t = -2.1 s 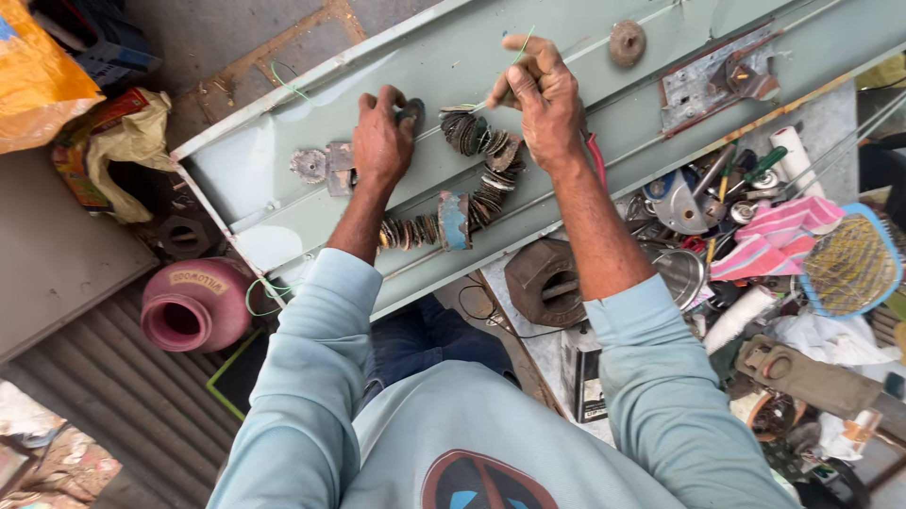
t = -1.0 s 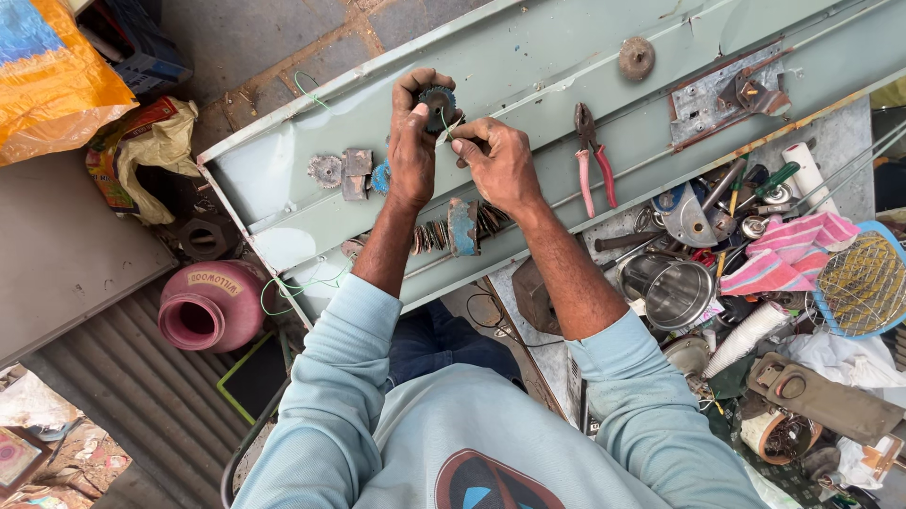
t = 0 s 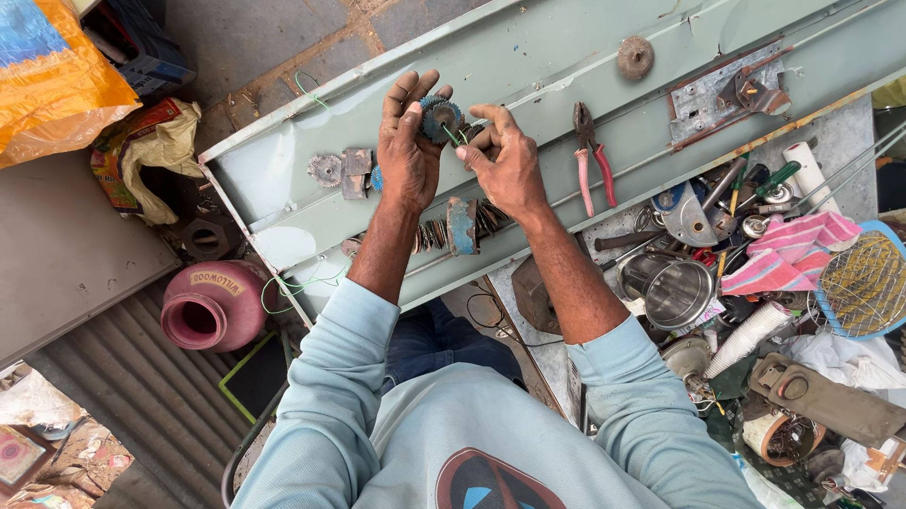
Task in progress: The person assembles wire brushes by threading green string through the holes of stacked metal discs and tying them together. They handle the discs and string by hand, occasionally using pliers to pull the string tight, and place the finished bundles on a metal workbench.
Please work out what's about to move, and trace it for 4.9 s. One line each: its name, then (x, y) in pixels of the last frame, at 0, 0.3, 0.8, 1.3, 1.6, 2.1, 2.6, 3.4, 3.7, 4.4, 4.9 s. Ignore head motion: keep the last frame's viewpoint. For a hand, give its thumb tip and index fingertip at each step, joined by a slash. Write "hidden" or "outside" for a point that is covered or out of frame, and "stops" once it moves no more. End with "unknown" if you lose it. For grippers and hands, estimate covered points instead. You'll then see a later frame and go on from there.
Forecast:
green string of threaded metal discs: (484, 218) (483, 219) (486, 215) (490, 210) (486, 222) (484, 225) (483, 225) (494, 215) (495, 221) (522, 169) (522, 165)
small stack of blue and dark discs: (440, 120) (449, 126) (450, 131) (468, 139) (450, 140) (427, 123) (432, 135) (447, 129) hidden hidden hidden
left hand: (414, 106)/(413, 77) (417, 107)/(432, 89) (435, 115)/(450, 103) (450, 133)/(452, 133) (437, 129)/(441, 124) (406, 118)/(412, 92) (431, 136)/(427, 102) (448, 140)/(441, 138) (430, 128)/(432, 122) (410, 123)/(401, 89) (430, 126)/(425, 106)
right hand: (459, 148)/(473, 113) (461, 143)/(474, 115) (470, 138)/(481, 133) (489, 132)/(487, 115) (456, 137)/(463, 131) (452, 145)/(455, 138) (448, 152)/(459, 114) (495, 144)/(479, 123) (449, 147)/(452, 138) (441, 156)/(447, 151) (450, 150)/(460, 140)

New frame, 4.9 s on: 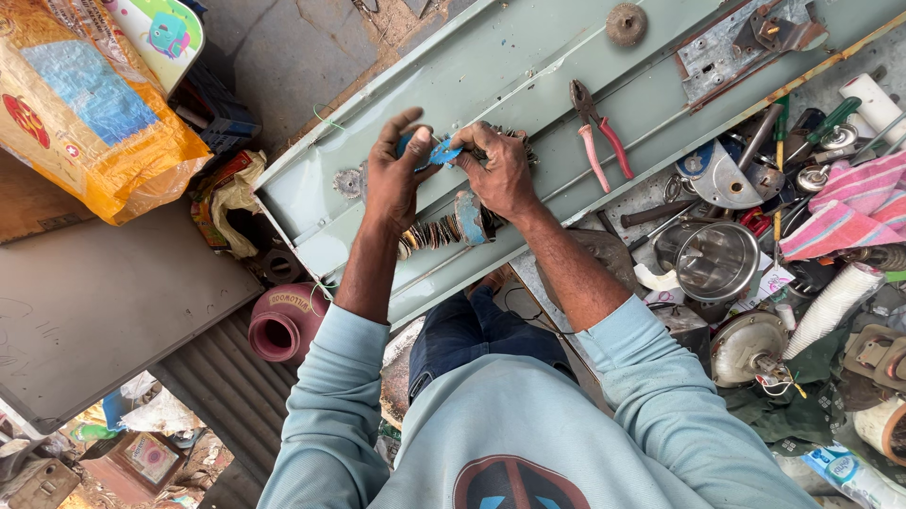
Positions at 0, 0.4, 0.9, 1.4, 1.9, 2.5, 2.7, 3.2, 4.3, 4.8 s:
green string of threaded metal discs: (518, 158) (519, 160) (519, 159) (518, 159) (520, 157) (522, 156) (523, 154) (515, 150) (485, 149) (485, 149)
small stack of blue and grey discs: (425, 150) (430, 149) (403, 141) (408, 143) (422, 154) (422, 152) (420, 155) (422, 165) (385, 181) hidden
left hand: (425, 135)/(423, 118) (435, 139)/(429, 150) (378, 132)/(390, 105) (403, 149)/(398, 106) (417, 143)/(429, 135) (399, 131)/(416, 133) (398, 132)/(414, 134) (402, 135)/(417, 139) (376, 156)/(394, 155) unknown
right hand: (447, 155)/(454, 144) (468, 155)/(454, 130) (429, 164)/(435, 164) (426, 169)/(433, 167) (430, 162)/(439, 150) (437, 152)/(441, 142) (425, 154)/(442, 142) (437, 177)/(422, 152) (616, 371)/(607, 357) outside

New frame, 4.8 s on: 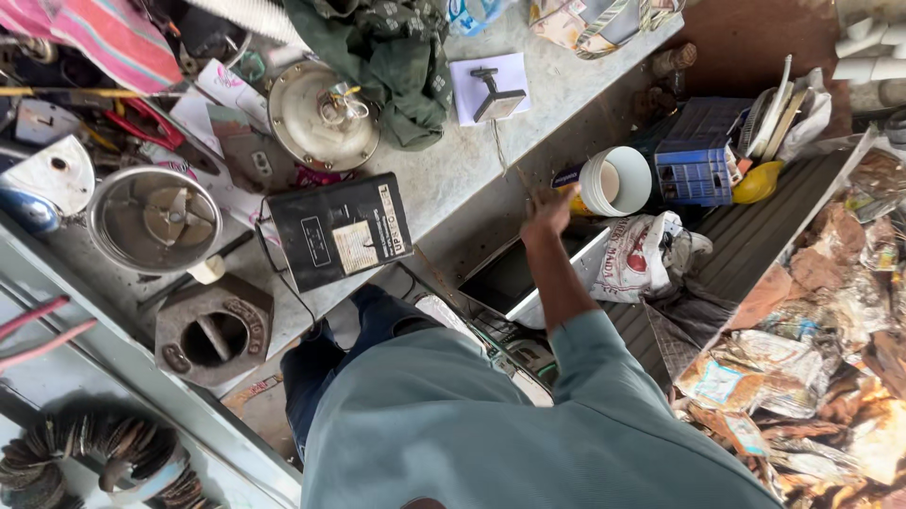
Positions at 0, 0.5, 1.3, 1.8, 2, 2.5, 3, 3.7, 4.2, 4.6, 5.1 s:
right hand: (565, 184)/(540, 180) (496, 117)/(496, 126) (446, 146)/(444, 160) (441, 161)/(459, 165) (441, 169)/(455, 171) (410, 185)/(431, 173) outside outside outside outside outside

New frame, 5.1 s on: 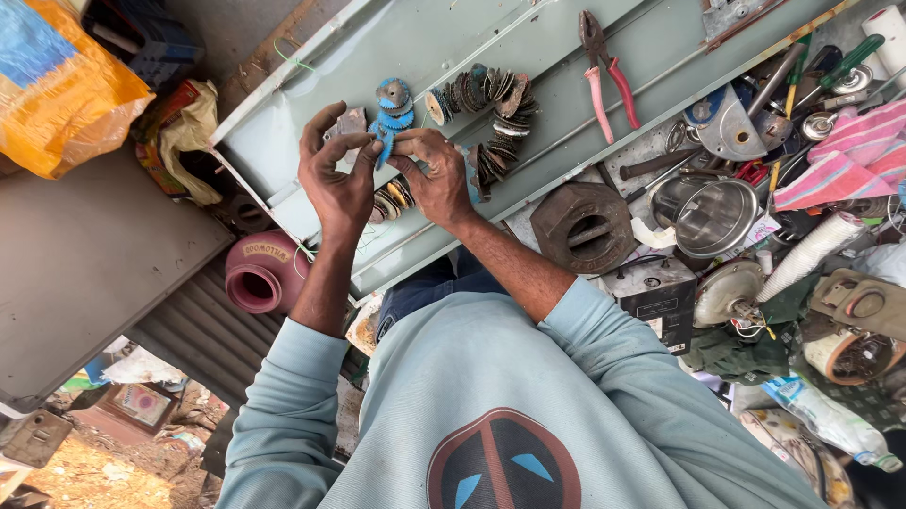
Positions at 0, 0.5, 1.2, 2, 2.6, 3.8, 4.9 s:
green string of threaded metal discs: (510, 116) (510, 116) (487, 148) (505, 117) (507, 113) (513, 107) (507, 112)
small stack of blue and grey discs: (382, 148) (397, 150) (451, 119) hidden hidden hidden hidden
small stack of blue and black discs: (395, 98) (395, 98) (397, 91) (405, 103) (415, 108) (379, 123) (366, 112)
left hand: (380, 148)/(370, 142) (411, 157)/(399, 151) (403, 90)/(377, 83) (391, 99)/(398, 82) (392, 93)/(415, 110) (386, 126)/(375, 126) (366, 125)/(355, 100)
right hand: (392, 159)/(393, 153) (399, 158)/(394, 139) (489, 99)/(479, 93) (423, 125)/(425, 123) (428, 118)/(436, 107) (439, 117)/(429, 100) (400, 142)/(407, 140)

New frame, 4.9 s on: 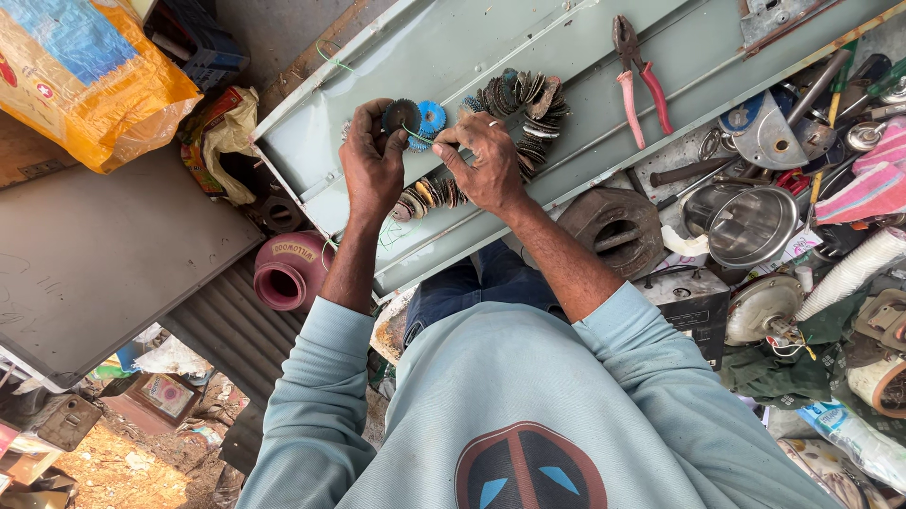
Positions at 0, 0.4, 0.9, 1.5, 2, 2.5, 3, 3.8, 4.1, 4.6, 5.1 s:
green string of threaded metal discs: (538, 120) (539, 122) (553, 118) (550, 126) (538, 111) (544, 121) (542, 121) (542, 119) (539, 121) (551, 137) (553, 127)
small stack of blue and black discs: (401, 119) (424, 134) (434, 129) (442, 129) hidden hidden hidden hidden hidden hidden hidden
small stack of blue toothed discs: (429, 119) (429, 119) (429, 119) (429, 119) (430, 120) (417, 119) (416, 119) (434, 123) (443, 132) (438, 143) (454, 128)
left hand: (400, 131)/(392, 106) (410, 135)/(422, 123) (424, 141)/(417, 135) (435, 126)/(436, 123) (430, 140)/(418, 115) (412, 118)/(407, 115) (414, 139)/(415, 91) (413, 115)/(438, 99) (414, 123)/(445, 111) (419, 138)/(421, 140) (437, 139)/(434, 136)
right hand: (433, 147)/(440, 146) (435, 142)/(444, 137) (489, 103)/(493, 94) (454, 129)/(447, 118) (477, 121)/(476, 115) (456, 136)/(459, 131) (445, 150)/(452, 150) (453, 145)/(460, 145) (451, 142)/(458, 138) (443, 151)/(450, 146) (500, 116)/(500, 104)

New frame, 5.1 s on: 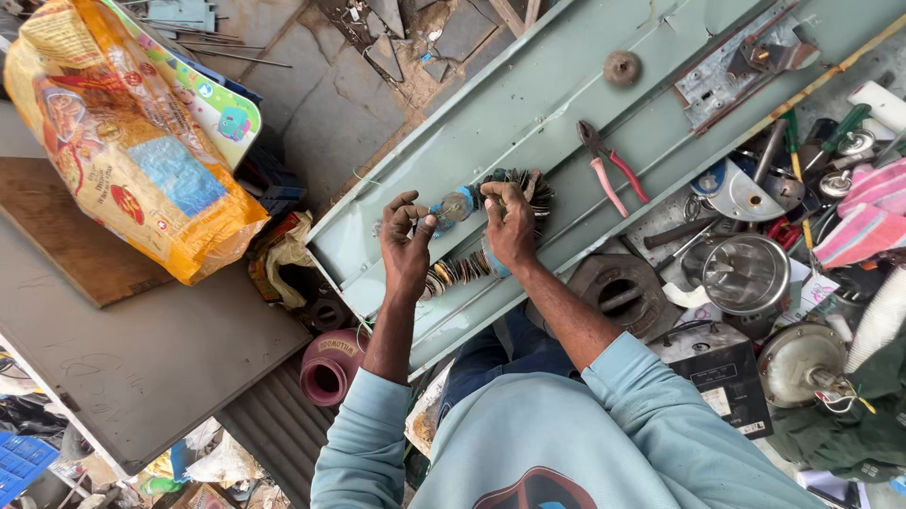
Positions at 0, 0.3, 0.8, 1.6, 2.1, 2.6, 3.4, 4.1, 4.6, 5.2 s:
small stack of worn blue discs: hidden hidden (432, 214) (429, 213) (425, 206) (438, 211) (438, 231) (443, 235) (433, 231) (425, 238)
left hand: (435, 219)/(433, 217) (449, 212)/(445, 210) (439, 231)/(422, 215) (421, 216)/(417, 214) (418, 213)/(414, 190) (423, 211)/(443, 202) (438, 224)/(432, 217) (431, 235)/(429, 234) stops
right hand: (487, 196)/(486, 187) (450, 212)/(444, 196) (469, 205)/(471, 202) (455, 221)/(458, 217) (451, 222)/(453, 217) (449, 219)/(454, 214) (461, 236)/(455, 227) (466, 229)/(455, 226) (454, 228)/(445, 215) (443, 237)/(444, 228)

